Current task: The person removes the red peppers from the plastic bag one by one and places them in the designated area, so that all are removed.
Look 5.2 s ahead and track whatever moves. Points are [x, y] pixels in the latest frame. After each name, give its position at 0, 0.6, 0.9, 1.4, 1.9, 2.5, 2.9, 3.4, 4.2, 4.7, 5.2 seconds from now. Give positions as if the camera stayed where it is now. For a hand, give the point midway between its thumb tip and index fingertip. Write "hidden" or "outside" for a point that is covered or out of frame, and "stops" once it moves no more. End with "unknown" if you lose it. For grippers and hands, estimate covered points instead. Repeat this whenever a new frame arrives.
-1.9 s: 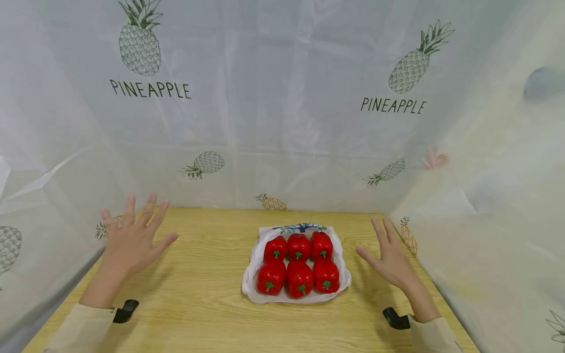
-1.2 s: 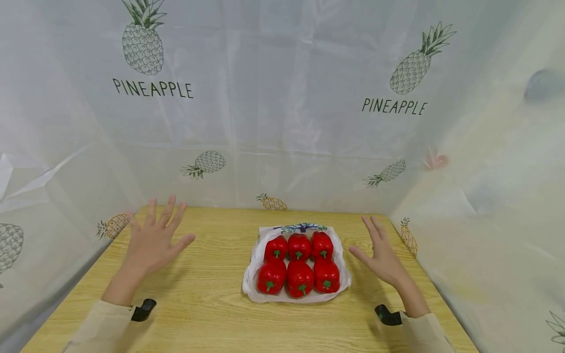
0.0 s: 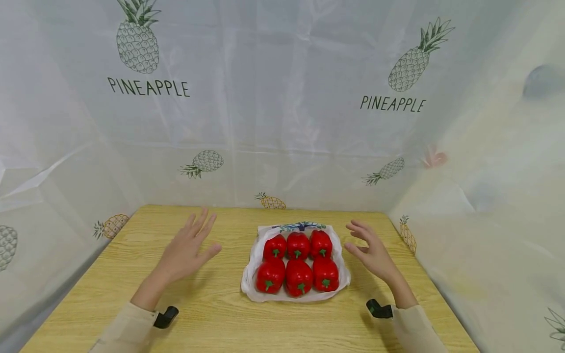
left hand: [216, 232] [233, 242] [242, 247] [255, 257] [265, 265] [271, 270] [275, 274] stops
right hand: [350, 238] [345, 246] [343, 249] [343, 254] [341, 259] [339, 260] stops

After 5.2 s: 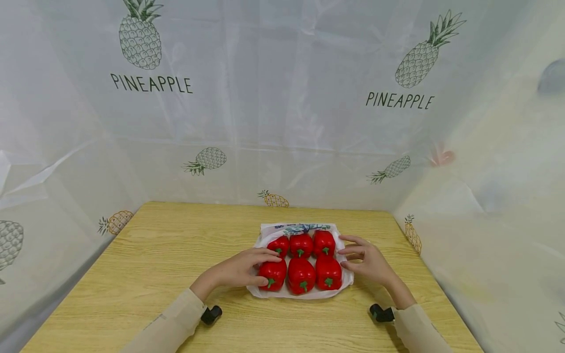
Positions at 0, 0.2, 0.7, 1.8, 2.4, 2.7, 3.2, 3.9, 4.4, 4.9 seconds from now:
red bell pepper: [272, 275] [272, 275] [271, 273] [265, 270] [253, 261] [247, 257] [239, 255] [234, 253] [231, 249] [229, 244]
left hand: [276, 277] [276, 277] [275, 275] [268, 270] [255, 262] [247, 258] [240, 255] [235, 253] [231, 250] [230, 243]

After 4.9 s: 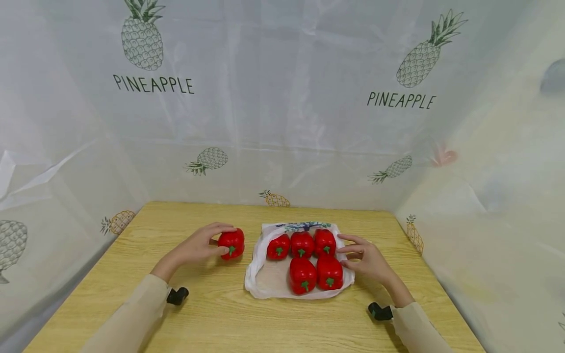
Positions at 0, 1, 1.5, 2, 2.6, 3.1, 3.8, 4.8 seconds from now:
red bell pepper: [230, 244] [229, 237] [228, 235] stops
left hand: [231, 243] [230, 236] [228, 233] [226, 232] [226, 233] [227, 230] [238, 228] [277, 249]

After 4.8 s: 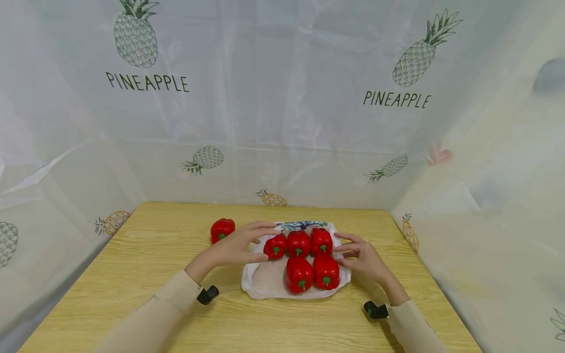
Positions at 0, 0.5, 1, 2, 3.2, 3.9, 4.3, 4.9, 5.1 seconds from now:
red bell pepper: [298, 276] [298, 276] [298, 276] [296, 277] [293, 275] [273, 263] [266, 259] [255, 254] [252, 253]
left hand: [273, 249] [285, 263] [290, 272] [299, 281] [295, 278] [275, 266] [267, 261] [255, 255] [252, 254]

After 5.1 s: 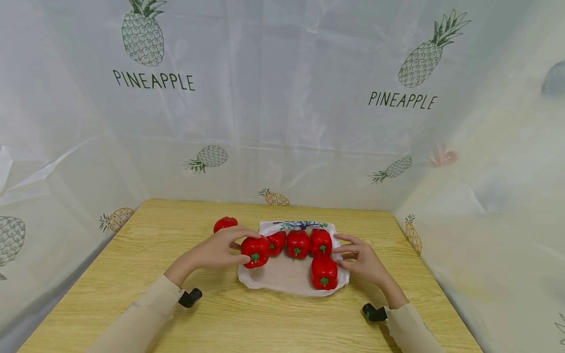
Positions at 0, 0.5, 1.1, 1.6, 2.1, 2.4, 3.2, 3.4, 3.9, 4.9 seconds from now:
red bell pepper: [255, 252] [240, 245] [222, 238] [209, 229] [202, 224] [200, 223] [199, 232] stops
left hand: [255, 253] [239, 247] [221, 239] [207, 230] [201, 223] [198, 224] [197, 232] [198, 232] [197, 231] [196, 227]

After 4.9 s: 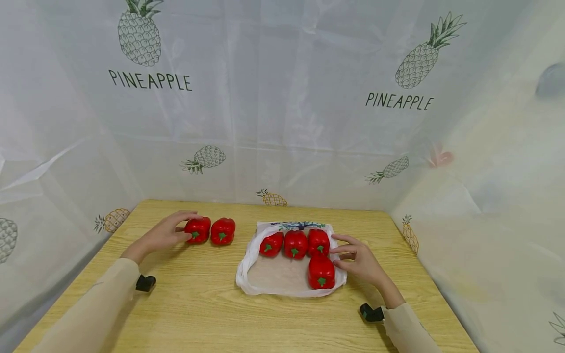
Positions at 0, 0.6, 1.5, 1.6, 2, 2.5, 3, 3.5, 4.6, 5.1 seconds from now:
left hand: [193, 228] [205, 222] [256, 242] [259, 244] [270, 253] [283, 261] [302, 273] [320, 277] [327, 275] [327, 276]

